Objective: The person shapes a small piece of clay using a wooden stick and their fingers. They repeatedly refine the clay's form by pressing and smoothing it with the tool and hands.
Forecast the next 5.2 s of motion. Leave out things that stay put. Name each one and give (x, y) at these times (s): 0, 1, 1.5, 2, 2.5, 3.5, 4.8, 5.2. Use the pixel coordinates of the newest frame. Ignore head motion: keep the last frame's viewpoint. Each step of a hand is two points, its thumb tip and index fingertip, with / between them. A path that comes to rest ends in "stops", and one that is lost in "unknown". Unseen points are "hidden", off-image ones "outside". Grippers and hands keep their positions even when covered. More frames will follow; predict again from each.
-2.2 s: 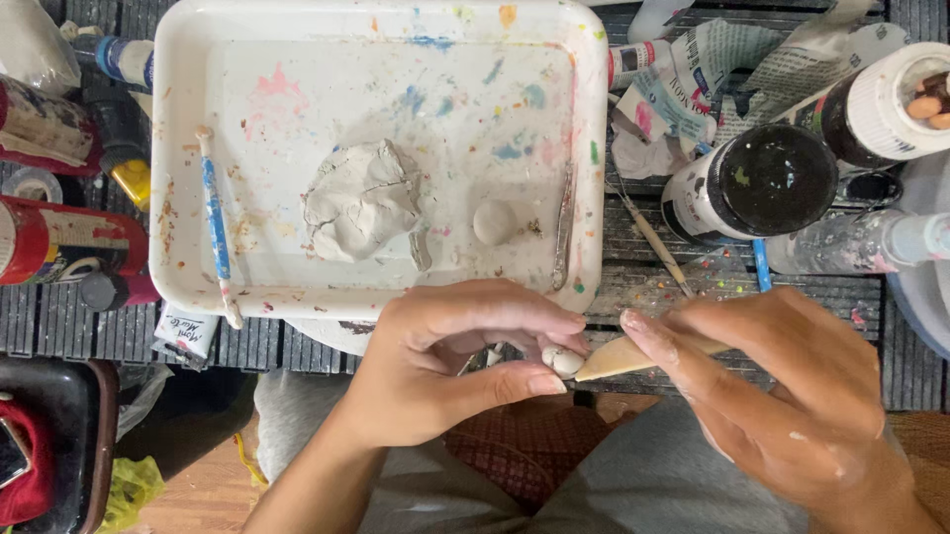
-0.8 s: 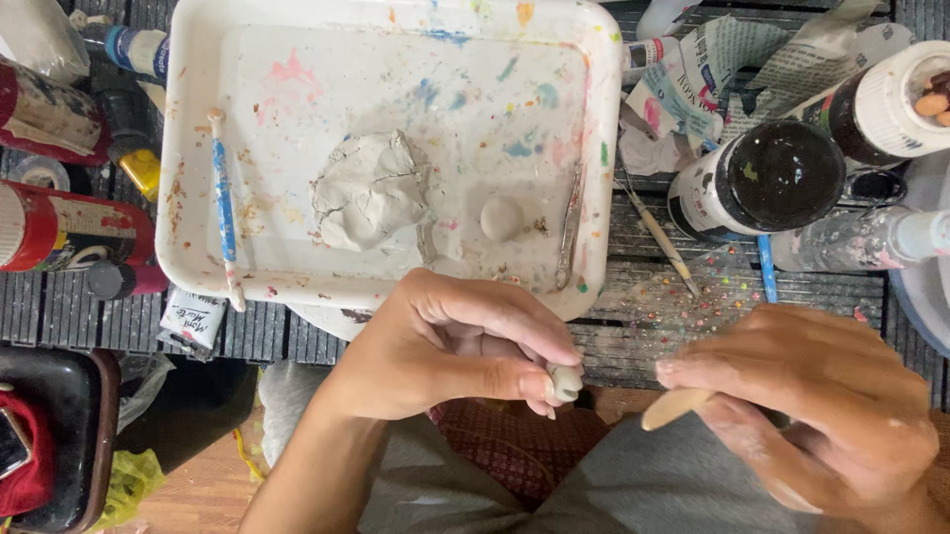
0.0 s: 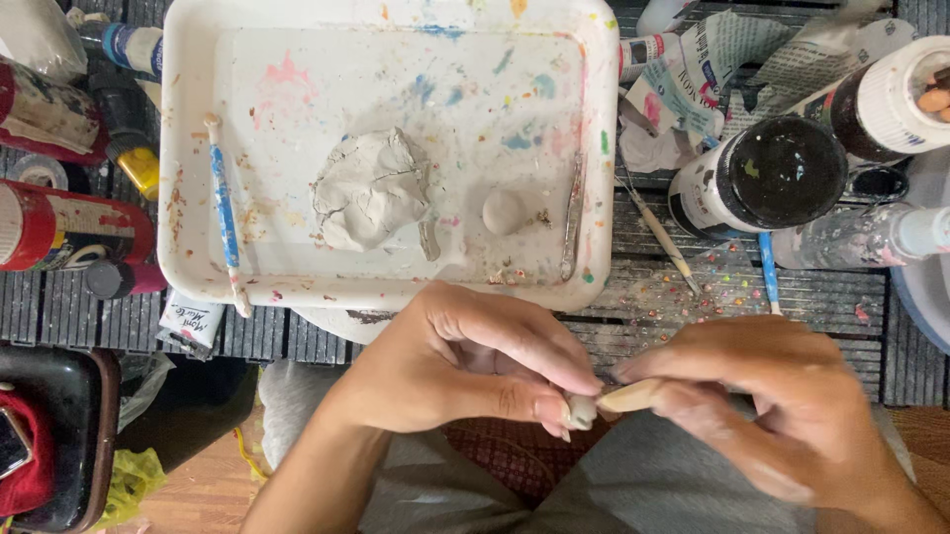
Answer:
small notched gray clay piece: (579, 412) (579, 363) (594, 410) (595, 415) (595, 414) (586, 376) (604, 414) (601, 411)
wooden knife-shaped sculpting tool: (653, 393) (788, 441) (750, 415) (771, 393) (758, 403) (765, 384) (797, 469) (793, 471)
left hand: (550, 412)/(581, 377) (555, 372)/(572, 332) (569, 425)/(588, 388) (566, 418)/(579, 394) (566, 421)/(581, 391) (560, 385)/(582, 348) (573, 426)/(592, 394) (572, 424)/(592, 385)
right hand: (659, 400)/(646, 366) (769, 417)/(724, 364) (733, 427)/(703, 414) (829, 418)/(750, 398) (768, 432)/(708, 394) (792, 396)/(732, 363) (742, 473)/(734, 417) (743, 485)/(743, 450)

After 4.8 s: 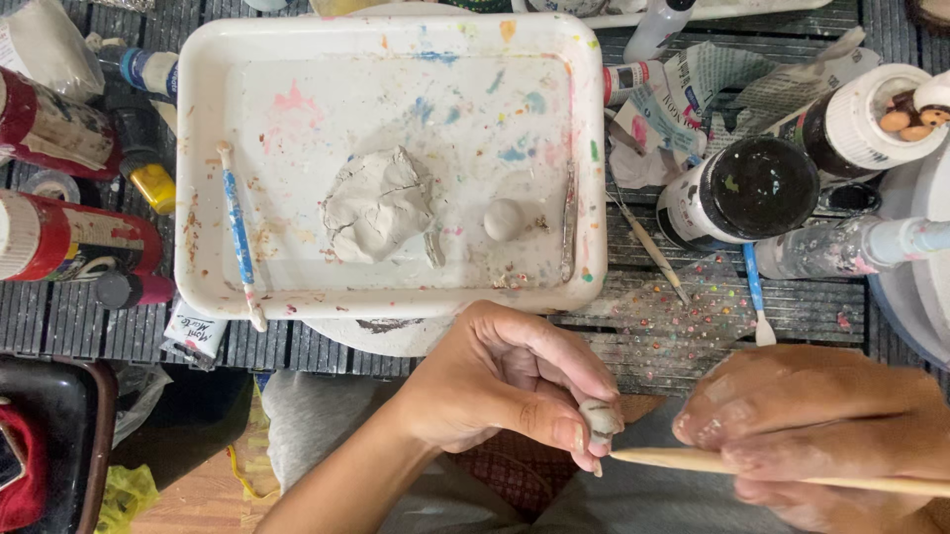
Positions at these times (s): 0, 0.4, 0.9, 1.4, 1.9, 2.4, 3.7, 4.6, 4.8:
small notched gray clay piece: (600, 418) (597, 416) (592, 408) (593, 384) (600, 370) (603, 378) (593, 393) (589, 368) (590, 371)
wooden knife-shaped sculpting tool: (787, 472) (783, 474) (782, 458) (802, 437) (768, 462) (757, 467) (758, 443) (733, 456) (729, 457)
left hand: (570, 430)/(587, 400) (569, 429)/(587, 390) (569, 422)/(581, 393) (561, 399)/(591, 326) (567, 375)/(594, 340) (571, 382)/(598, 345) (555, 387)/(590, 345) (560, 367)/(577, 342) (559, 370)/(571, 343)
right hand: (735, 477)/(724, 422) (736, 490)/(734, 454) (699, 445)/(697, 417) (763, 440)/(764, 410) (709, 459)/(723, 441) (703, 466)/(720, 450) (704, 455)/(712, 412) (694, 469)/(705, 444) (690, 481)/(699, 467)

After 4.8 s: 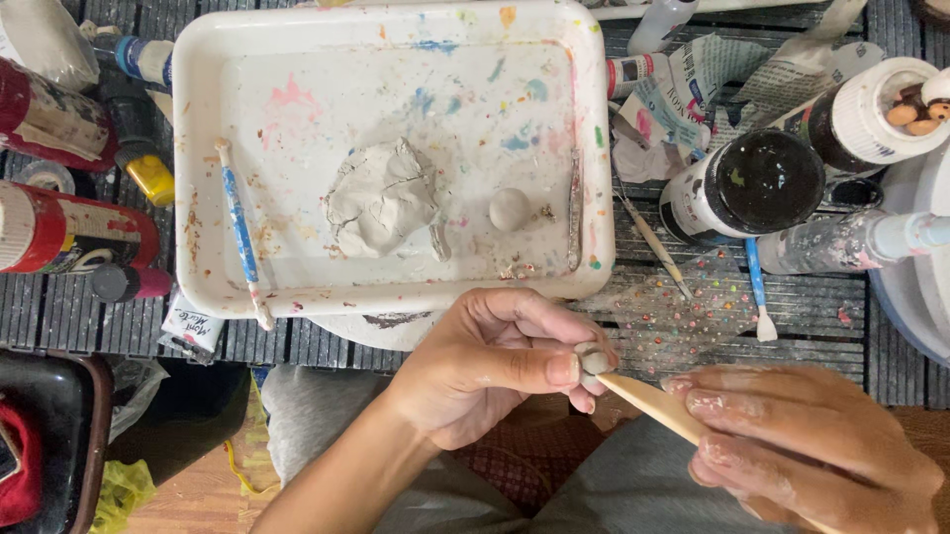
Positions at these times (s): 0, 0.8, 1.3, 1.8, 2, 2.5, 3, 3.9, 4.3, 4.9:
small notched gray clay piece: (592, 365) (584, 370) (575, 329) (594, 335) (595, 343) (583, 315) (589, 336) (615, 345) (615, 368) (608, 330)
wooden knife-shaped sculpting tool: (730, 451) (750, 423) (721, 353) (718, 285) (763, 268) (697, 315) (725, 356) (775, 398) (768, 406) (736, 363)
left hand: (561, 364)/(574, 337) (560, 371)/(578, 315) (556, 333)/(573, 282) (592, 366)/(594, 317) (597, 376)/(591, 321) (595, 356)/(581, 306) (592, 371)/(572, 317) (590, 345)/(600, 322) (591, 366)/(612, 327) (586, 350)/(601, 299)
right hand: (691, 475)/(701, 462) (683, 434)/(696, 405) (692, 373)/(697, 347) (705, 302)/(685, 285) (752, 268)/(714, 282) (646, 298)/(668, 334) (629, 346)/(725, 375) (642, 373)/(739, 407) (642, 399)/(746, 431) (616, 363)/(725, 390)

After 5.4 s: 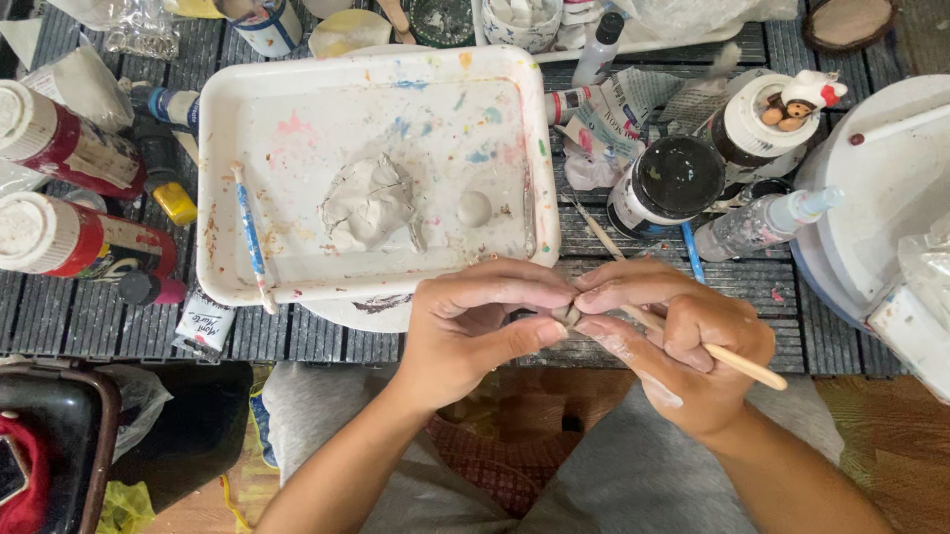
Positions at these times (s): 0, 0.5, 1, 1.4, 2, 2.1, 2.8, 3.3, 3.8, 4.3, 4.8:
small notched gray clay piece: (570, 314) (568, 313) (570, 311) (575, 288) (570, 308) (570, 309) (572, 318) (577, 327) (570, 319) (574, 307) (559, 302)
wooden knife-shaped sculpting tool: (692, 343) (676, 339) (676, 332) (675, 292) (679, 303) (683, 306) (678, 306) (704, 335) (698, 371) (698, 318) (696, 355)
left hand: (555, 332)/(562, 300) (553, 327)/(544, 304) (554, 323)/(555, 299) (552, 312)/(557, 283) (549, 324)/(554, 305) (549, 320)/(549, 300) (556, 333)/(559, 313) (559, 343)/(568, 306) (559, 328)/(567, 304) (551, 311)/(566, 291) (549, 313)/(559, 289)
right hand: (600, 326)/(681, 359) (582, 325)/(671, 354) (586, 324)/(668, 353) (608, 300)/(678, 321) (599, 316)/(679, 331) (606, 320)/(684, 333) (607, 322)/(683, 335) (607, 328)/(703, 353) (586, 348)/(684, 390) (613, 313)/(698, 330) (583, 338)/(692, 376)

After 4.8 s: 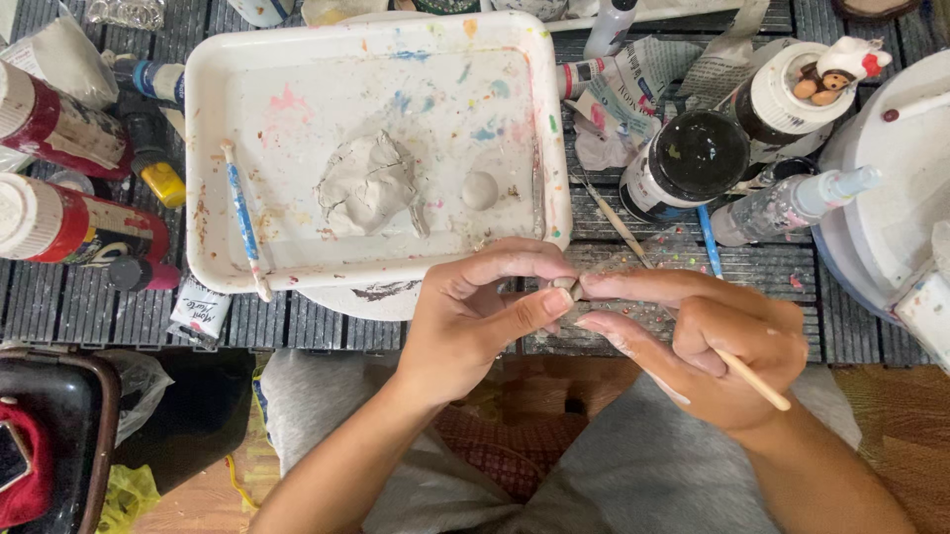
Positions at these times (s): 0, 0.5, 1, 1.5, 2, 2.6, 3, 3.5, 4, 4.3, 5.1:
small notched gray clay piece: (568, 289) (575, 293) (575, 296) (581, 304) (580, 301) (580, 321) (586, 337) (587, 333) (582, 335) (576, 332) (514, 233)
wooden knife-shaped sculpting tool: (712, 346) (698, 344) (695, 310) (701, 330) (690, 314) (732, 350) (716, 369) (728, 360) (723, 380) (712, 368) (582, 175)
left hand: (557, 301)/(568, 276) (563, 299)/(576, 281) (557, 306)/(569, 280) (567, 313)/(568, 288) (576, 322)/(580, 280) (550, 331)/(571, 299) (559, 344)/(589, 315) (556, 326)/(597, 314) (557, 322)/(598, 318) (562, 338)/(596, 316) (497, 258)/(495, 202)
right hand: (593, 327)/(708, 368) (591, 323)/(697, 365) (605, 304)/(696, 336) (603, 319)/(700, 351) (615, 310)/(699, 329) (616, 348)/(718, 366) (612, 352)/(697, 383) (613, 367)/(705, 381) (586, 366)/(689, 385) (591, 364)/(690, 379) (596, 192)/(588, 169)

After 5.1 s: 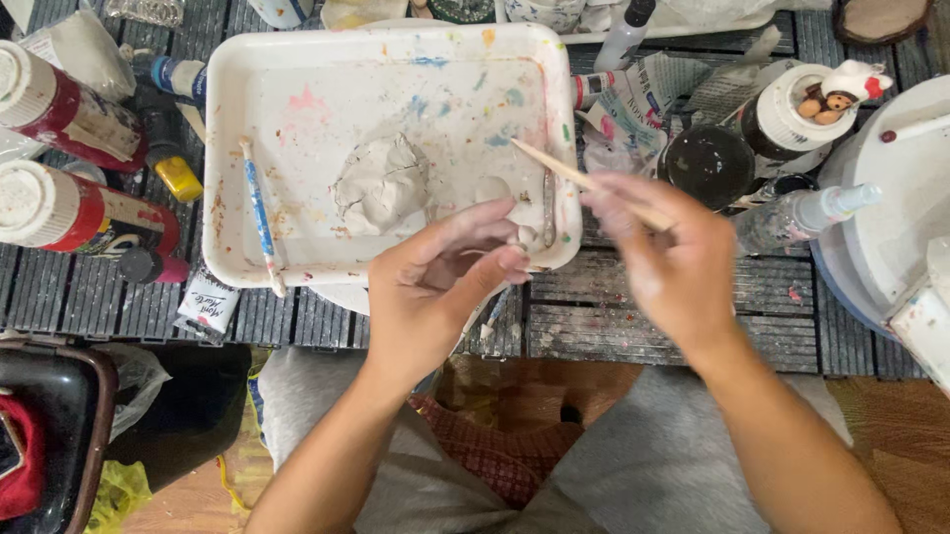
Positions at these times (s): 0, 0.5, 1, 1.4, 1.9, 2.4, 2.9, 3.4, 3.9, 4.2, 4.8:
small notched gray clay piece: (524, 237) (563, 279) (579, 311) (583, 314) (586, 325) (584, 315) (589, 329) (601, 362) (612, 425) (610, 426) (596, 391)
wooden knife-shaped sculpting tool: (591, 184) (544, 205) stops
left hand: (506, 261)/(506, 207) (536, 288)/(551, 261) (552, 311)/(575, 289) (561, 317)/(581, 296) (565, 325)/(581, 311) (558, 313)/(571, 297) (559, 332)/(568, 312) (574, 378)/(582, 329) (588, 440)/(592, 403) (595, 442)/(596, 403) (589, 407)/(587, 379)
right hand: (603, 201)/(596, 178) (578, 308)/(598, 266) (588, 335)/(604, 317) (587, 331)/(604, 320) (603, 350)/(614, 335) (589, 348)/(614, 296) (585, 348)/(610, 312) (617, 381)/(624, 341) (617, 442)/(631, 402) (616, 438)/(623, 395) (598, 400)/(609, 361)

